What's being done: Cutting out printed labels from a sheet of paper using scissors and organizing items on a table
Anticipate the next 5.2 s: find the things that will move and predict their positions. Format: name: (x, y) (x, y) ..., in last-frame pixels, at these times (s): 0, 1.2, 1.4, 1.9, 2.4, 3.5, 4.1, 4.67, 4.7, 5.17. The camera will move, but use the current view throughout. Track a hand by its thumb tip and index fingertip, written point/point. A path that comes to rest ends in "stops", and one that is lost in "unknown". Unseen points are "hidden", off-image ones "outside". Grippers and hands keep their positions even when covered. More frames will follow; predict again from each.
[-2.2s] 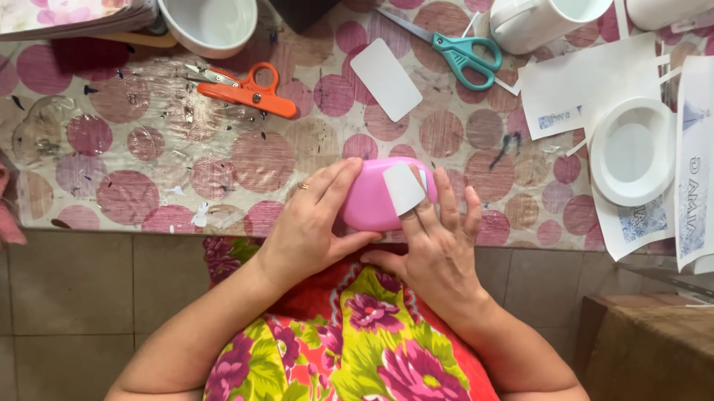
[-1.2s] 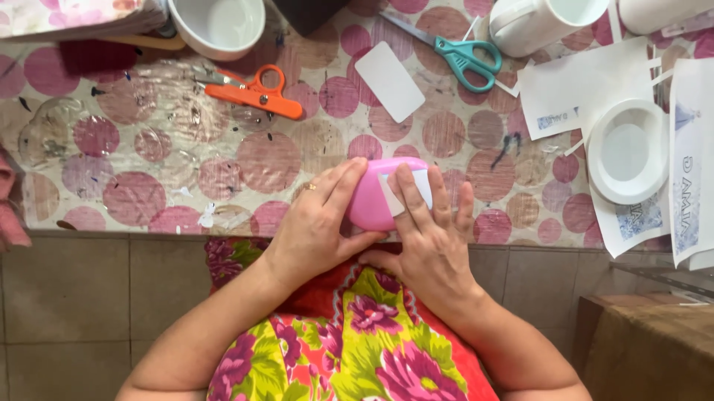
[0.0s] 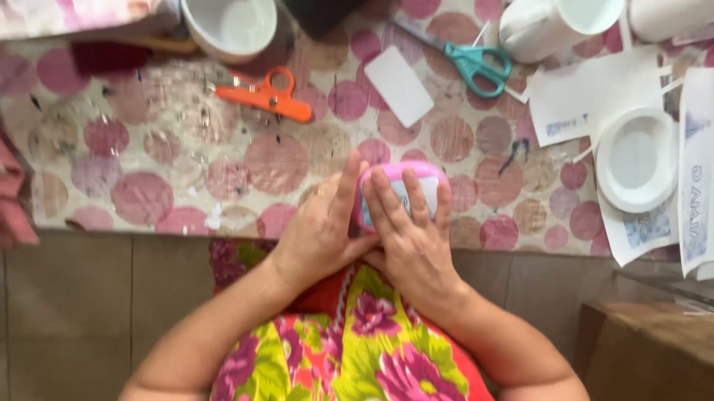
pink plastic soap box: (399, 198) (400, 194) (404, 202) (404, 199) (398, 187) (410, 169) (402, 165) (402, 166) (402, 169) (409, 170)
small blue name sticker: (399, 200) (401, 198) (403, 209) (406, 203) (414, 179) (414, 169) (403, 171) (403, 175) stops
left hand: (386, 233)/(352, 159) (386, 233)/(354, 156) (388, 238)/(362, 154) (385, 243)/(374, 157) (395, 235)/(370, 142) (368, 185)/(358, 122) (370, 181)/(354, 122) (376, 186)/(352, 121) (376, 187)/(351, 121) (383, 159)/(377, 122)
right hand: (352, 241)/(367, 185) (399, 253)/(450, 173) (414, 225)/(457, 165) (436, 188)/(438, 168) (395, 241)/(420, 160) (400, 227)/(487, 129) (428, 180)/(449, 124) (411, 176)/(449, 117) (405, 177)/(446, 119) (459, 162)/(453, 119)

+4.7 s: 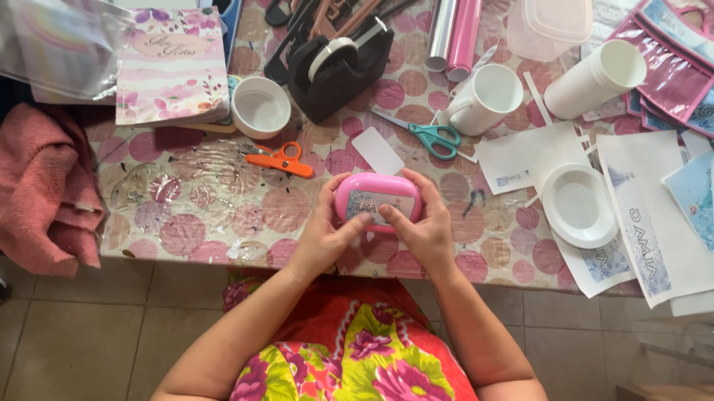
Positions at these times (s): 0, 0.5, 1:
pink plastic soap box: (378, 203) (381, 201) (393, 203)
left hand: (359, 216)/(341, 171) (361, 191)/(358, 169) (374, 191)/(377, 173)
right hand: (379, 207)/(407, 167) (414, 192)/(410, 166) (412, 198)/(423, 165)

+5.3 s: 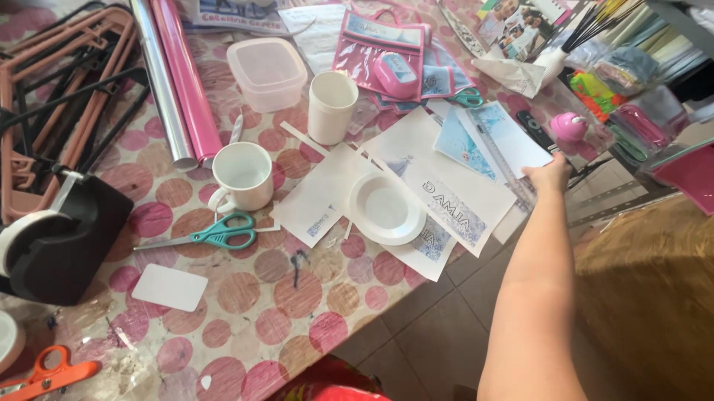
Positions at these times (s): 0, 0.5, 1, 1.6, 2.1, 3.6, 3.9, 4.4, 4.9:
paper sheet with blue printed label: (511, 139) (518, 121) (476, 153) outside outside outside outside outside outside
teal-handled scissors: (207, 234) (207, 234) (207, 234) (207, 234) (213, 237) outside outside outside outside
right hand: (523, 169)/(547, 156) (576, 131)/(574, 132) (560, 183)/(551, 176) outside (238, 251)/(238, 249) outside outside outside outside

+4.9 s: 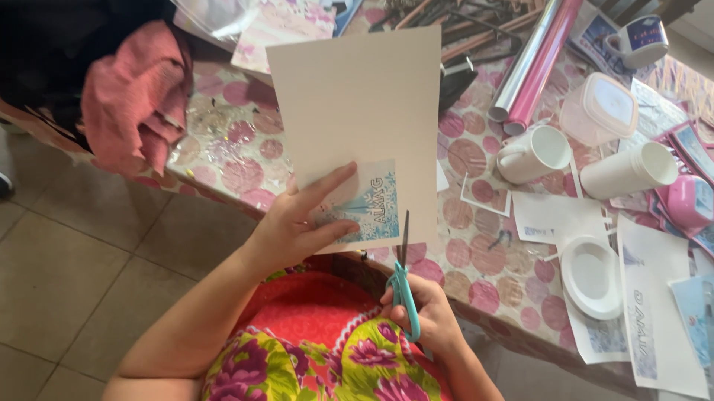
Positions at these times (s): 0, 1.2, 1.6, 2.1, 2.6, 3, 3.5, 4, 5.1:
paper sheet with blue printed label: (359, 143) (370, 148) (371, 147) (370, 148) (380, 161) (378, 163) (392, 185) (393, 189) (356, 164)
teal-handled scissors: (402, 280) (401, 280) (402, 277) (402, 276) (405, 279) (405, 281) (413, 283) (413, 284) (435, 305)
left hand: (351, 229)/(351, 172) (354, 234)/(358, 175) (354, 232)/(358, 174) (354, 235)/(358, 177) (357, 246)/(363, 190) (357, 249)/(365, 192) (364, 263)/(377, 209) (367, 268)/(380, 213) (340, 242)/(355, 183)
right hand: (394, 309)/(385, 303) (387, 304)/(386, 306) (384, 304)/(386, 308) (382, 301)/(390, 312) (384, 301)/(390, 313) (382, 299)/(392, 312) (388, 296)/(392, 306) (390, 296)/(392, 304) (431, 331)/(427, 317)

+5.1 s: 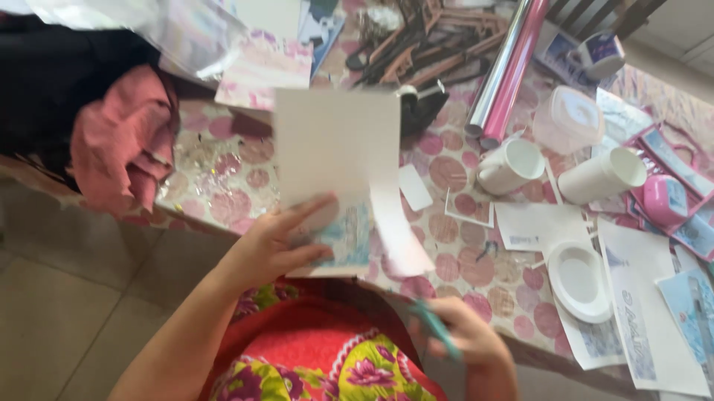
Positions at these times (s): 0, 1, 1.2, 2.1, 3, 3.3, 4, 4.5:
paper sheet with blue printed label: (338, 184) (399, 238) (385, 223) (395, 233) (397, 237) stops
teal-handled scissors: (424, 314) (510, 241) (492, 261) (398, 291) (402, 295) (402, 295) stops
left hand: (328, 259)/(339, 201) (356, 252)/(370, 235) (352, 235)/(365, 215) (355, 249)/(363, 211) (360, 256)/(368, 218) (360, 256)/(369, 217) (364, 259)/(374, 221) (368, 265)/(379, 227)
right hand: (422, 339)/(418, 327) (462, 243)/(486, 233) (456, 270)/(473, 246) (390, 324)/(381, 324) (392, 324)/(385, 325) (387, 322)/(387, 325) (383, 313)/(393, 326) (384, 310)/(393, 323)

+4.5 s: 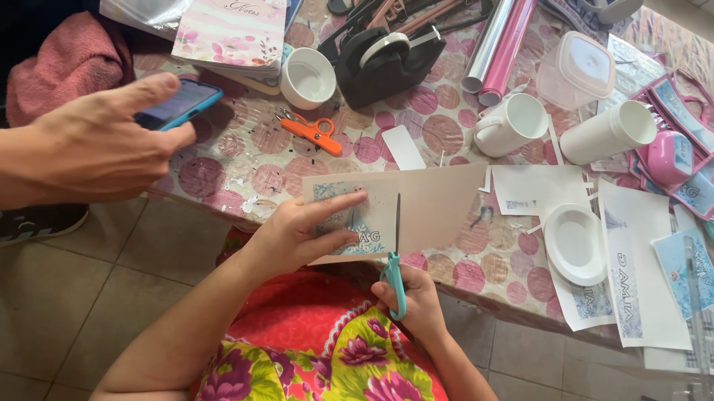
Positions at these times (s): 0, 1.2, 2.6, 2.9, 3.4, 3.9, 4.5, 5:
paper sheet with blue printed label: (386, 214) (387, 212) (288, 226) (287, 239) (327, 251) (335, 237) (336, 208) (407, 75)
teal-handled scissors: (395, 263) (407, 243) (409, 200) (398, 204) (385, 213) (394, 215) (409, 212) (475, 134)
left hand: (353, 241)/(364, 200) (367, 237)/(382, 198) (288, 257)/(292, 210) (286, 269)/(292, 232) (309, 282)/(319, 267) (309, 258)/(320, 238) (337, 233)/(349, 210) (410, 118)/(421, 86)
right hand: (372, 284)/(383, 297) (384, 258)/(385, 266) (379, 223)/(404, 187) (362, 234)/(383, 188) (351, 244)/(368, 198) (364, 243)/(379, 207) (372, 236)/(391, 197) (437, 159)/(459, 128)

